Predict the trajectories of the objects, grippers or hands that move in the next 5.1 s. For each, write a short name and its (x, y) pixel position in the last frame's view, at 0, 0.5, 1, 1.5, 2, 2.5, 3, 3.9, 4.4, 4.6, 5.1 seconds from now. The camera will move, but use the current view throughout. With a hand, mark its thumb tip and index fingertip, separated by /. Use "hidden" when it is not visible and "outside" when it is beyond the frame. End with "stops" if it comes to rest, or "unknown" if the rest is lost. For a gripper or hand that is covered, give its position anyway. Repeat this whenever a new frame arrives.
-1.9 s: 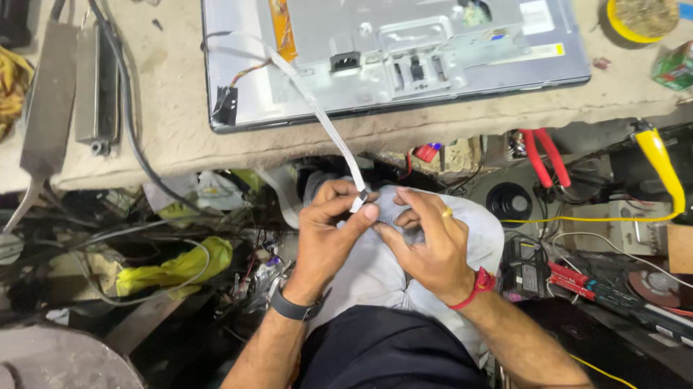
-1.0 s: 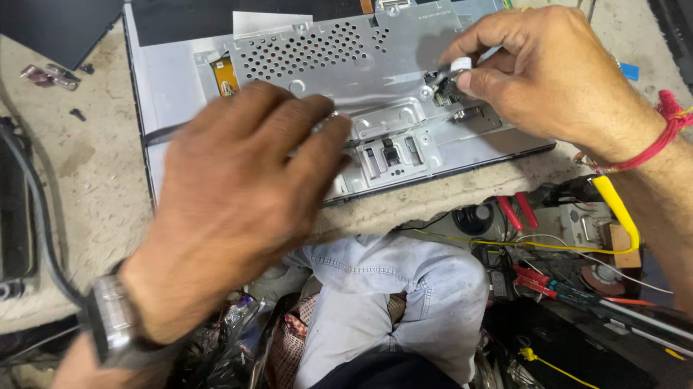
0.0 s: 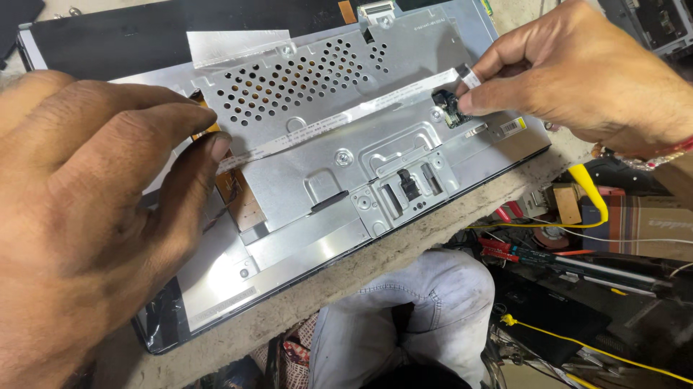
white flat ribbon cable: (303, 134) (306, 130) (306, 133) (305, 133) (306, 132) (309, 129) (301, 138) (301, 157) (300, 154) (296, 153) (294, 152)
left hand: (212, 144)/(202, 125) (216, 156)/(207, 122) (222, 158)/(211, 128) (236, 170)/(222, 135) (246, 174)/(230, 142) (252, 166)/(232, 145) (236, 163)/(212, 146) (244, 181)/(226, 156) (242, 187)/(224, 158) (241, 188)/(223, 160) (236, 196)/(219, 168)
right hand: (468, 111)/(470, 100) (461, 109)/(468, 83) (453, 109)/(466, 72) (455, 112)/(453, 91) (454, 112)/(451, 102) (456, 112)/(455, 98) (460, 116)/(469, 99) (474, 117)/(488, 108) (452, 121)/(468, 124) (446, 123)/(473, 125) (440, 117)/(464, 119)

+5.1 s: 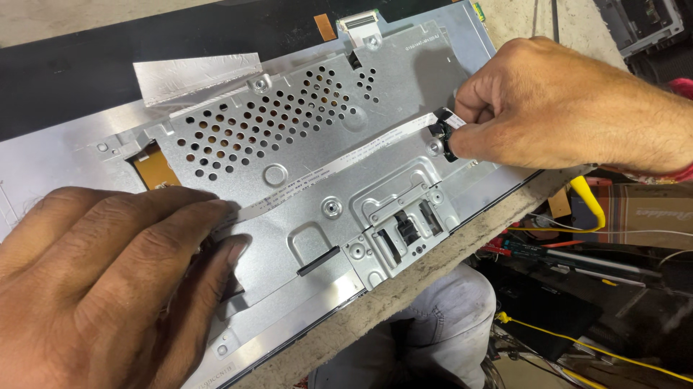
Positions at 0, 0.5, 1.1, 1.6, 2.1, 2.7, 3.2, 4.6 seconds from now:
left hand: (232, 246)/(212, 216) (235, 238)/(215, 207) (240, 247)/(223, 208) (240, 254)/(222, 218) (236, 249)/(217, 212) (240, 248)/(223, 220) (241, 247)/(222, 216) (252, 249)/(234, 209)
right hand: (455, 149)/(480, 153) (452, 151)/(478, 164) (461, 146)/(470, 150) (466, 149)/(469, 142) (451, 149)/(462, 152) (451, 142)/(466, 143) (455, 147)/(464, 151) (453, 142)/(461, 148)

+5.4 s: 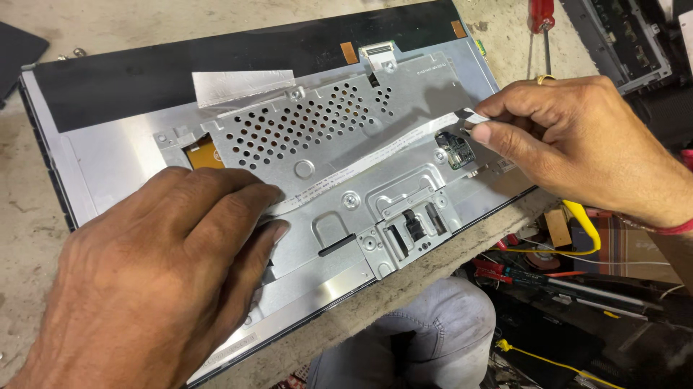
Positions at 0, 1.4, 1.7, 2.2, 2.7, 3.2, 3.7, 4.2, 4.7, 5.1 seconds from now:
white flat ribbon cable: (327, 183) (335, 197) (335, 181) (327, 184) (327, 185) (325, 191) (322, 206) (322, 211) (330, 207) (329, 213)
left hand: (271, 235)/(256, 204) (279, 232)/(261, 204) (277, 236)/(260, 204) (279, 239)/(260, 204) (283, 240)/(267, 202) (281, 238)/(267, 202) (279, 248)/(267, 218) (282, 267)/(266, 237) (286, 266)/(272, 233) (285, 265)/(270, 232)
right hand: (481, 140)/(480, 125) (480, 163)/(469, 144) (479, 152)/(476, 133) (464, 149)/(465, 134) (461, 146)/(465, 137) (459, 147)/(467, 139) (454, 148)/(463, 140) (456, 148)/(464, 140) (456, 150)/(463, 138) (466, 149)/(474, 130)

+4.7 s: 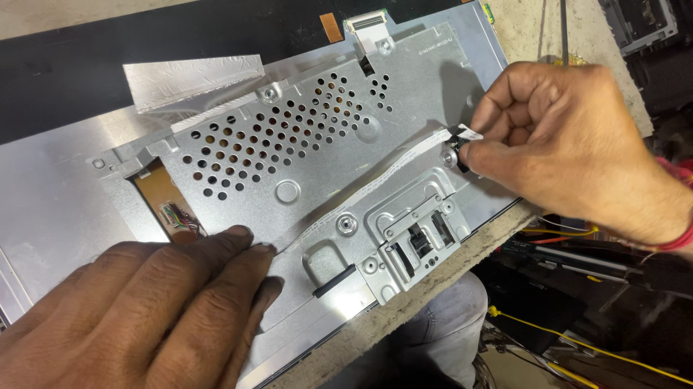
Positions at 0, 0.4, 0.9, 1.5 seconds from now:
right hand: (468, 149)/(476, 135) (479, 148)/(490, 126) (476, 149)/(501, 123) (471, 160)/(485, 131)

